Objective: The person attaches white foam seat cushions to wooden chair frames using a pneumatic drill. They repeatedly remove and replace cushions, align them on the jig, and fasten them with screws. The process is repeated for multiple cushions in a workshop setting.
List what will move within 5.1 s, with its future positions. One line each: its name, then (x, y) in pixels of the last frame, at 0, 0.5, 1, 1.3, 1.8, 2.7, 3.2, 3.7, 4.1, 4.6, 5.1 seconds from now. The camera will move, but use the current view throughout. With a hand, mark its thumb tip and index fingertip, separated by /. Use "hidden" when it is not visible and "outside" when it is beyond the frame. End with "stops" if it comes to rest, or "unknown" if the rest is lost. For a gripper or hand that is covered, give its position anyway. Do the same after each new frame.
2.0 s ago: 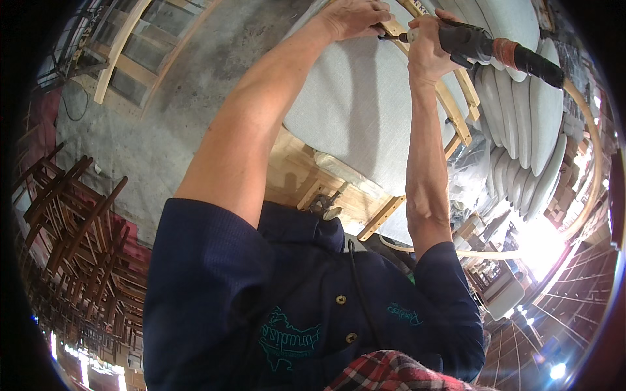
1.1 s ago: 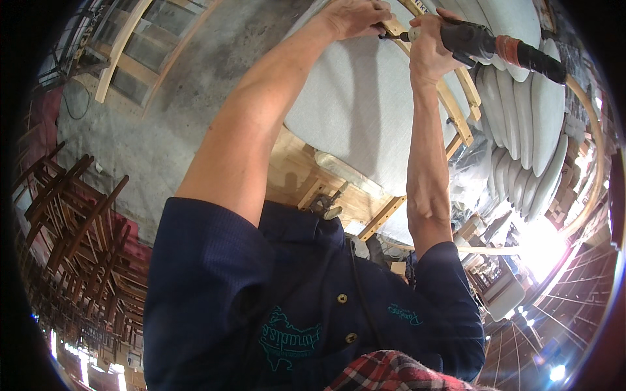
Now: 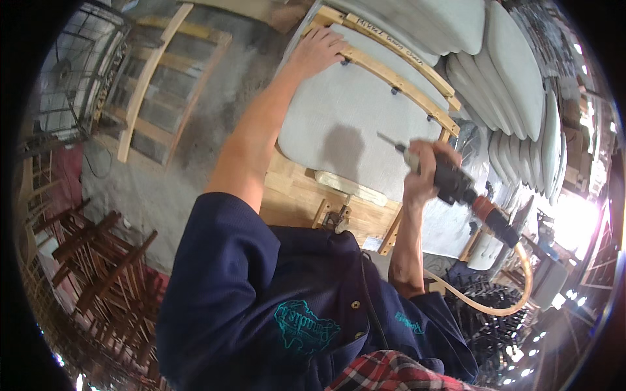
pneumatic drill with air hose: (454, 184) (455, 267) (473, 263) (470, 246) (458, 222) stops
white foam seat cushion: (357, 122) (357, 122) (357, 122) (357, 122) (357, 122) (357, 122) (357, 122) (357, 122) (357, 122) (361, 125) (355, 159)
left hand: (341, 59)/(346, 43) (348, 92)/(343, 61) (338, 113)/(333, 78) (326, 154)/(321, 119) (324, 154)/(324, 124) (312, 202)/(305, 183) (294, 184)/(289, 170) (289, 122)/(281, 118) (298, 109)/(269, 118) (301, 108)/(277, 115) (274, 148)/(255, 140)
right hand: (419, 152)/(415, 148) (432, 230)/(430, 230) (464, 233)/(470, 233) (463, 216)/(466, 216) (448, 195)/(453, 196) (345, 198)/(343, 190) (318, 230)/(316, 232) (407, 177)/(410, 185) (405, 156)/(407, 171) (417, 160)/(409, 168) (401, 194)/(394, 200)

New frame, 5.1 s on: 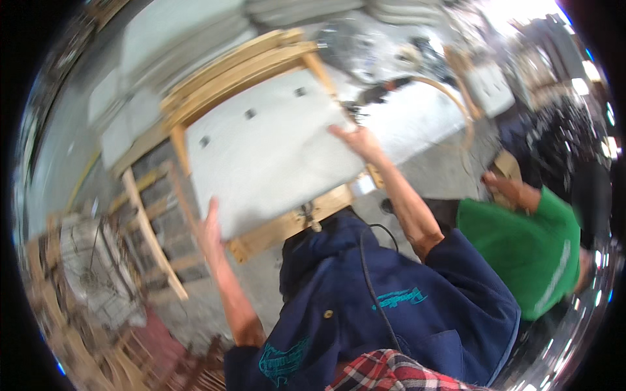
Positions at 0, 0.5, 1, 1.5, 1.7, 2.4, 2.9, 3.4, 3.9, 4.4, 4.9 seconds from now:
white foam seat cushion: (269, 149) (263, 146) (276, 93) hidden outside outside outside stops
white foam seat cushion: outside outside outside outside outside outside outside outside outside outside (273, 39)
left hand: (214, 199)/(211, 205) (176, 238)/(175, 224) (63, 247)/(76, 206) (170, 138)/(95, 77) (230, 242)/(209, 239) (273, 255)/(261, 250) (265, 226)/(254, 219) (249, 262)/(242, 260) (264, 276)/(255, 276) (254, 267)/(247, 265) (181, 121)/(220, 103)
right hand: (332, 129)/(345, 137) (383, 167)/(382, 154) (468, 185)/(434, 113) unknown

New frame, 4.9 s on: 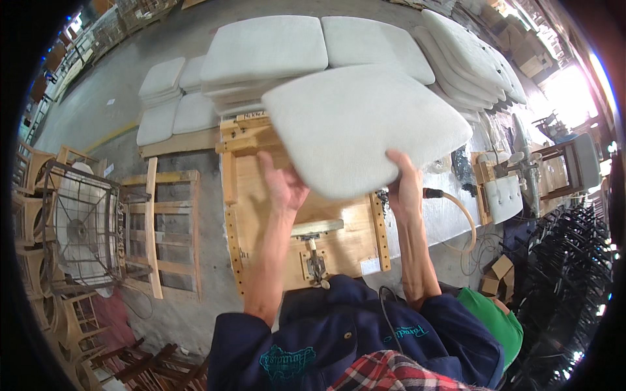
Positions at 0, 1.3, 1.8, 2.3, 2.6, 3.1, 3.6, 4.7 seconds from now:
white foam seat cushion: (364, 127) (311, 217) (302, 200) (297, 197) (298, 194) (303, 192) (299, 197) (301, 188)
left hand: (263, 157)/(295, 155) (228, 196)/(247, 190) (243, 236)/(256, 222) (228, 222)/(242, 210) (234, 223)/(246, 210) (293, 236)/(288, 231) (292, 239)/(280, 226) (269, 234)/(274, 237)
right hand: (389, 151)/(385, 146) (323, 250)/(323, 241) (383, 210)/(373, 206) (372, 202)/(371, 197) (362, 205)/(363, 198) (335, 224)/(353, 209) (313, 243)/(324, 220) (309, 241)/(311, 204)

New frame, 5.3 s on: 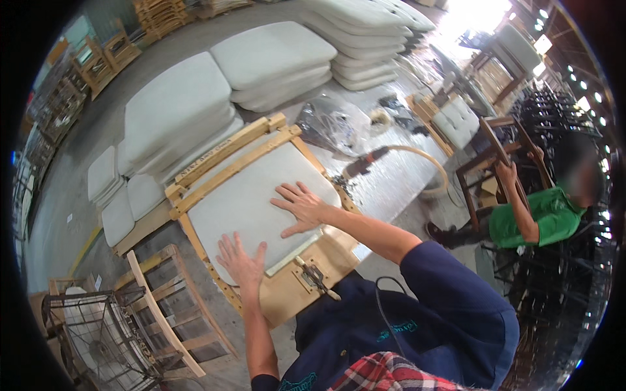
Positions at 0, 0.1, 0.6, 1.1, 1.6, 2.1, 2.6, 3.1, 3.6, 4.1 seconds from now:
white foam seat cushion: (262, 210) (262, 208) (257, 204) (254, 204) (262, 202) (274, 224) (270, 222) (257, 207) stops
left hand: (261, 248)/(231, 236) (266, 245)/(235, 232) (271, 234)/(243, 222) (299, 225)/(272, 212) (298, 225)/(275, 211) (295, 224)/(272, 209) (297, 224)/(272, 208) (317, 256)/(298, 213) (317, 246)/(299, 209) (316, 247)/(299, 212)
right hand: (285, 238)/(274, 200) (286, 239)/(275, 201) (284, 224)/(277, 195) (305, 226)/(302, 214) (320, 304)/(316, 293) (341, 276)/(340, 269) (339, 306)/(340, 287) (333, 295)/(335, 293) (324, 271)/(327, 287) (319, 277)/(319, 268)

